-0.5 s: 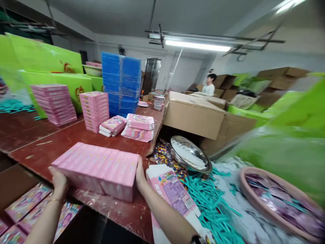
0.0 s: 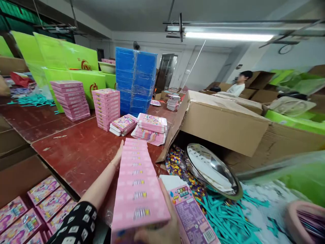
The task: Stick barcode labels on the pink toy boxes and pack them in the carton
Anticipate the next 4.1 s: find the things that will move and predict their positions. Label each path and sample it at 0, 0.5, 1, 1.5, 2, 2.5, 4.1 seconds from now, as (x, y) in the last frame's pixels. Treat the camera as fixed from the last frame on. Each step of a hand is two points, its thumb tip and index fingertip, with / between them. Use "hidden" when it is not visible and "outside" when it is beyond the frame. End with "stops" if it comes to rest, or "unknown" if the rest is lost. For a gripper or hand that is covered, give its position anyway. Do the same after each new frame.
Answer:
row of pink toy boxes: (138, 184) (139, 176) (140, 175) (141, 177) (142, 180) (142, 182) (141, 168)
right hand: (133, 219)/(156, 171) (134, 213)/(144, 190) (137, 210)/(148, 183) (146, 154)/(148, 145) (144, 163)/(147, 156) (142, 166)/(142, 155) (169, 181)/(145, 188)

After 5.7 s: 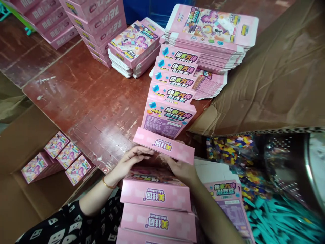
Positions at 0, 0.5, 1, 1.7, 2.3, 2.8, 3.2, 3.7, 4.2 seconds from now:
row of pink toy boxes: (164, 149) (168, 155) hidden outside hidden hidden hidden hidden hidden
stack of flat pink box blanks: (223, 203) (223, 203) (223, 203) (223, 203) (223, 203) (206, 214) (197, 211) outside hidden
left hand: (141, 156)/(147, 153) (116, 182)/(125, 153) unknown
right hand: (162, 154)/(164, 147) (172, 149)/(188, 134) (182, 228)/(188, 186) (151, 202)/(166, 180) outside outside/(257, 242) (212, 217)/(228, 205) outside outside

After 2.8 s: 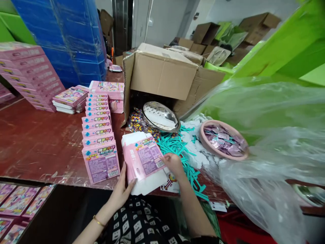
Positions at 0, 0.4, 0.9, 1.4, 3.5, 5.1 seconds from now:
white barcode label sheet: (160, 117) (160, 117) (157, 116) (148, 152) (149, 162) (111, 173)
stack of flat pink box blanks: (144, 161) (137, 160) (141, 162) (139, 169) stops
left hand: (133, 178)/(126, 161) (136, 163)/(127, 154) (135, 178)/(128, 162) (149, 154)/(147, 150) (124, 145)/(122, 141) (128, 167)/(113, 156)
right hand: (161, 155)/(163, 155) (143, 157)/(149, 149) (165, 118)/(166, 115) (153, 177)/(150, 168) (186, 162)/(182, 171) (152, 177)/(155, 168)

